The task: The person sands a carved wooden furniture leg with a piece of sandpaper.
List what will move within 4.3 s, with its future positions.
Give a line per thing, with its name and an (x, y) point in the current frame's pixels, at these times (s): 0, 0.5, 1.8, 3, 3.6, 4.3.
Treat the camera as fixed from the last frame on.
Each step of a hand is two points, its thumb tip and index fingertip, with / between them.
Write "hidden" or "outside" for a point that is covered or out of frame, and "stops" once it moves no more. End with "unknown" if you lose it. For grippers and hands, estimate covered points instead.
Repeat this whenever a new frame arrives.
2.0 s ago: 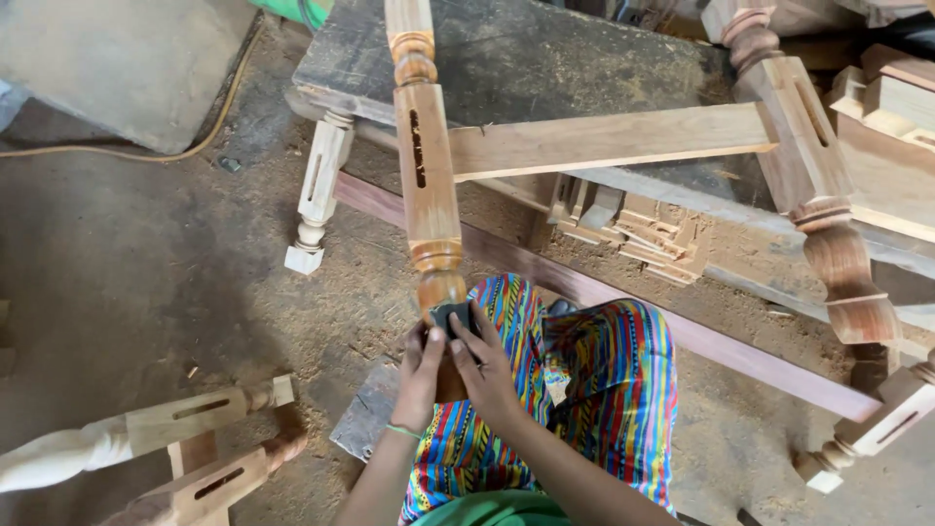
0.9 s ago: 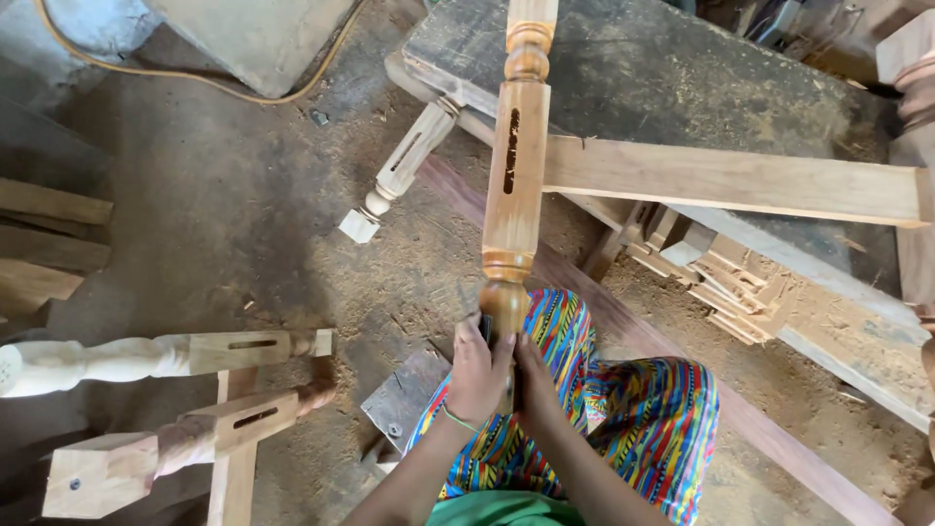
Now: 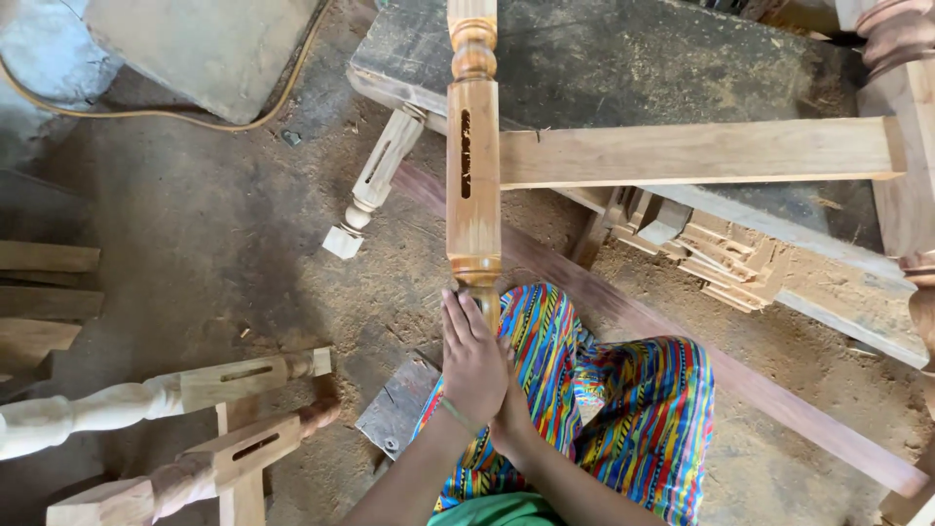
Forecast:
dark sandpaper piece: (459, 297) (459, 305) (482, 318) hidden hidden hidden
right hand: (512, 353)/(480, 342) (512, 352)/(476, 346) (463, 394)/(470, 358) (460, 386)/(471, 355) (466, 383)/(494, 335) (488, 377)/(487, 337)

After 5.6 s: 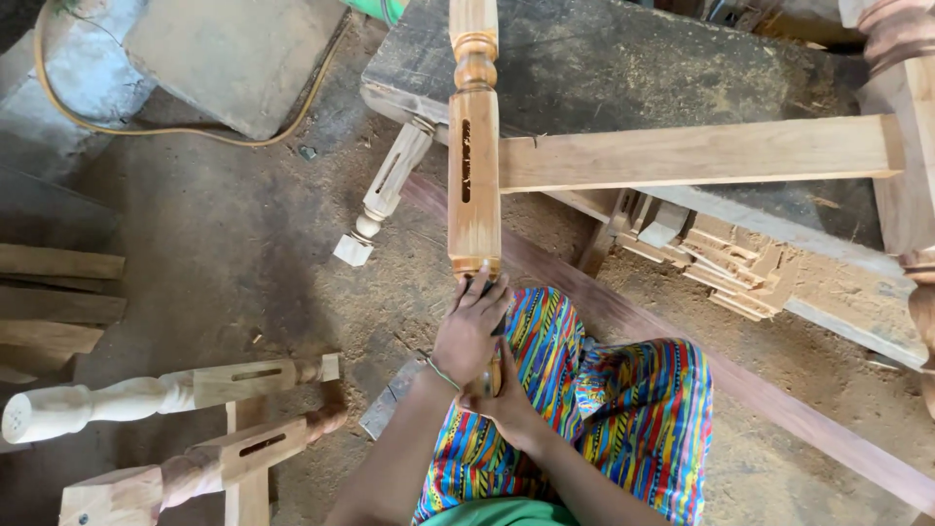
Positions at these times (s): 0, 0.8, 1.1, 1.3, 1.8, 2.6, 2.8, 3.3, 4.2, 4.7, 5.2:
left hand: (494, 339)/(510, 294) (493, 365)/(483, 315) (487, 362)/(480, 306) (495, 372)/(480, 322) (494, 380)/(486, 331) (477, 339)/(457, 294) (476, 404)/(464, 354) (504, 344)/(445, 308) (480, 322)/(471, 301) (465, 310)/(481, 303) (486, 334)/(461, 317)
right hand: (463, 403)/(498, 339) (474, 402)/(491, 345) (499, 369)/(484, 345) (512, 360)/(484, 342) (522, 358)/(483, 339) (519, 364)/(479, 347) (517, 363)/(478, 346) (517, 363)/(478, 349) (521, 358)/(486, 339) (466, 393)/(462, 367) (459, 396)/(474, 367)

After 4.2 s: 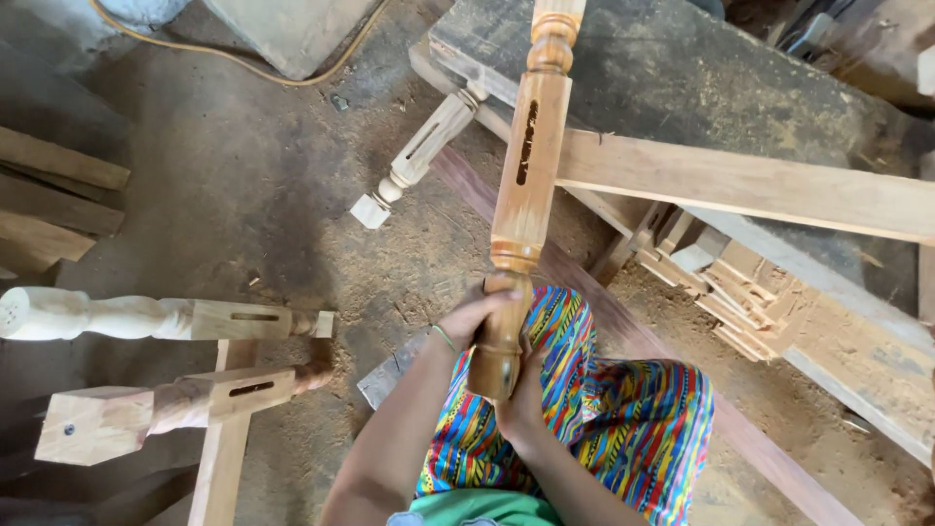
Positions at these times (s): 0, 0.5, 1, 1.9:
left hand: (517, 307)/(507, 285) (506, 292)/(517, 290) (516, 320)/(492, 299) (498, 272)/(525, 278)
right hand: (546, 352)/(511, 326) (486, 373)/(482, 348) (476, 375)/(492, 351) (477, 397)/(487, 359)

